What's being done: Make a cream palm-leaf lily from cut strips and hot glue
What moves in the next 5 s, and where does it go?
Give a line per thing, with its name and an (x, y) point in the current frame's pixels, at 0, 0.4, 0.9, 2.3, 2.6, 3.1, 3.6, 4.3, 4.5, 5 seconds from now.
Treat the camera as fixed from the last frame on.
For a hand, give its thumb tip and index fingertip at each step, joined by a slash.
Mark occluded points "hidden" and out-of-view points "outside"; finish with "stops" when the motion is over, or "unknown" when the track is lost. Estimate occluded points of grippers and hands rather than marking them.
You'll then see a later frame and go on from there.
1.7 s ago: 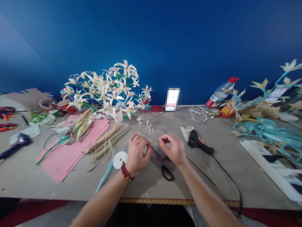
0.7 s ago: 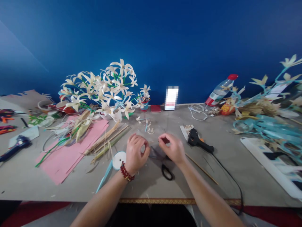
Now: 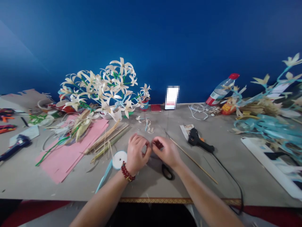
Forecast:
left hand: (148, 145)/(150, 148) (147, 145)/(149, 146) (148, 144)/(152, 141) (151, 151)/(155, 144) (151, 151)/(156, 149) (148, 145)/(151, 142) (149, 145)/(151, 145) (152, 145)/(151, 148) (154, 149)/(153, 144) (150, 147)/(152, 148)
right hand: (153, 146)/(152, 145) (157, 140)/(155, 143) (154, 142)/(156, 145) (157, 146)/(158, 147) (155, 147)/(157, 151) (157, 145)/(159, 149) (152, 146)/(153, 149) (157, 147)/(151, 146) (158, 144)/(153, 143) (155, 145)/(153, 146)

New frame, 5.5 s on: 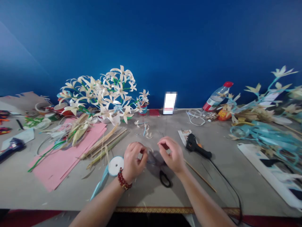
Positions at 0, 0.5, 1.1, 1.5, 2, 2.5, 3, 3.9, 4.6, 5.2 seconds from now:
small knotted cream palm strip: (151, 150) (151, 151) (147, 154) (151, 150) (156, 141) (152, 143) hidden hidden hidden hidden
long yellow-green palm leaf: (102, 154) (102, 154) (102, 154) (102, 154) (102, 154) (102, 154) (102, 154) (102, 154) (102, 154) (112, 139)
light blue ribbon spool: (116, 166) (116, 166) (116, 166) (116, 166) (116, 166) (116, 166) (116, 166) (116, 166) (112, 149) (122, 154)
left hand: (145, 151)/(146, 154) (144, 151)/(145, 155) (149, 155)/(150, 158) (150, 155)/(149, 158) (162, 164)/(157, 169) (150, 174)/(152, 179) (99, 158)/(99, 163) (105, 144)/(107, 143) (115, 155)/(115, 144) (112, 144)/(111, 145)
right hand: (160, 147)/(158, 148) (159, 147)/(157, 148) (152, 153)/(151, 153) (152, 152)/(154, 154) (158, 142)/(158, 144) (157, 144)/(155, 144) (151, 155)/(150, 155) stops

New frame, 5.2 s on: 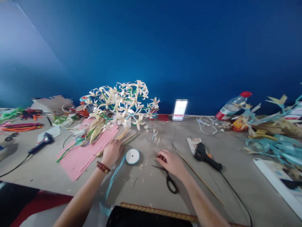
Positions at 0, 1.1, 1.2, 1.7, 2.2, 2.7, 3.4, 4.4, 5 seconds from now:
long yellow-green palm leaf: (124, 142) (138, 149) (139, 149) (157, 152) (150, 154) (129, 140) (123, 150) stops
thin cream palm strip: hidden hidden hidden hidden hidden (213, 154) (182, 155) (157, 157) (155, 160)
left hand: (123, 146)/(122, 147) (122, 147)/(126, 139) (123, 148)/(128, 141) (141, 153)/(144, 151) (144, 156)/(146, 154) (124, 146)/(125, 146) (160, 163)/(162, 163) (152, 161)/(156, 159) (152, 163)/(157, 159)
right hand: (158, 158)/(158, 159) (159, 153)/(158, 156) (160, 152)/(159, 156) (168, 151)/(178, 138) (152, 160)/(147, 156) (195, 154)/(196, 157) (171, 158)/(173, 161) (164, 160)/(161, 163) (159, 163)/(158, 164)

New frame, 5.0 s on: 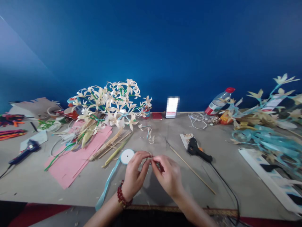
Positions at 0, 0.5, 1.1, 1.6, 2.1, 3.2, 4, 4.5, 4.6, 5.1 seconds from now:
thin cream palm strip: (150, 158) (149, 159) (151, 162) (152, 165) (151, 166) (159, 171) (153, 165) (150, 162) stops
left hand: (148, 162)/(152, 158) (146, 159)/(148, 159) (149, 160)/(147, 161) (151, 167)/(148, 169) (149, 164)/(148, 167) (145, 158)/(143, 160) (140, 154)/(138, 154) (145, 158)/(145, 158) (146, 160)/(146, 159) (148, 162)/(148, 160)
right hand: (153, 161)/(153, 163) (153, 161)/(153, 162) (156, 164)/(152, 168) (154, 169)/(150, 163) (152, 169)/(153, 169) (169, 155)/(162, 150) (159, 166)/(157, 162) (155, 159)/(155, 164) (155, 160)/(155, 163) (157, 162)/(158, 167)

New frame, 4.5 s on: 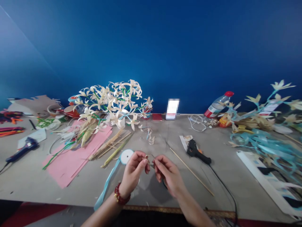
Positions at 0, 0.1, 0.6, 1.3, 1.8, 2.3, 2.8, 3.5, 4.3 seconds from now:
thin cream palm strip: (151, 163) (151, 163) (151, 164) (151, 162) (151, 167) (153, 165) (153, 163) (160, 159) (165, 159)
left hand: (146, 159)/(145, 159) (147, 160)/(147, 159) (149, 163)/(149, 160) (149, 163)/(149, 164) (156, 169)/(153, 171) (152, 163)/(150, 164) (153, 165)/(151, 166) (156, 171)/(158, 169) (154, 169)/(157, 165)
right hand: (156, 159)/(155, 165) (156, 160)/(156, 164) (157, 163)/(158, 167) (154, 162)/(155, 166) (156, 167)/(150, 169) (155, 167)/(158, 172) (156, 166)/(152, 160) (169, 146)/(167, 149) (181, 141)/(182, 144)

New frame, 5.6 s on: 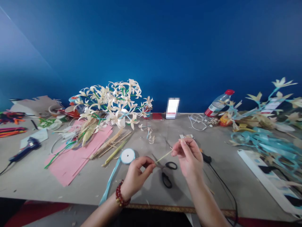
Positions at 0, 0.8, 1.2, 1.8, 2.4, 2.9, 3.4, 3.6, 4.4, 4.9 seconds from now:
thin cream palm strip: (164, 156) (167, 153) (172, 152) (161, 160) (151, 158) (150, 159) (154, 160) (155, 164) (156, 165) (155, 162)
left hand: (154, 165)/(155, 169) (152, 163)/(153, 166) (145, 164)/(147, 162) (148, 161)/(147, 165) (151, 164)/(150, 171) (150, 170)/(152, 173) (149, 168)/(154, 160) (152, 171)/(156, 161) (154, 165)/(154, 165) (148, 158)/(147, 156)
right hand: (181, 142)/(181, 145) (166, 156)/(165, 157) (167, 158)/(166, 158) (161, 168)/(158, 170) (153, 166)/(154, 169) (152, 166)/(155, 166) (156, 163)/(159, 166) (156, 164)/(159, 167) (159, 160)/(161, 163) (157, 161)/(159, 163)

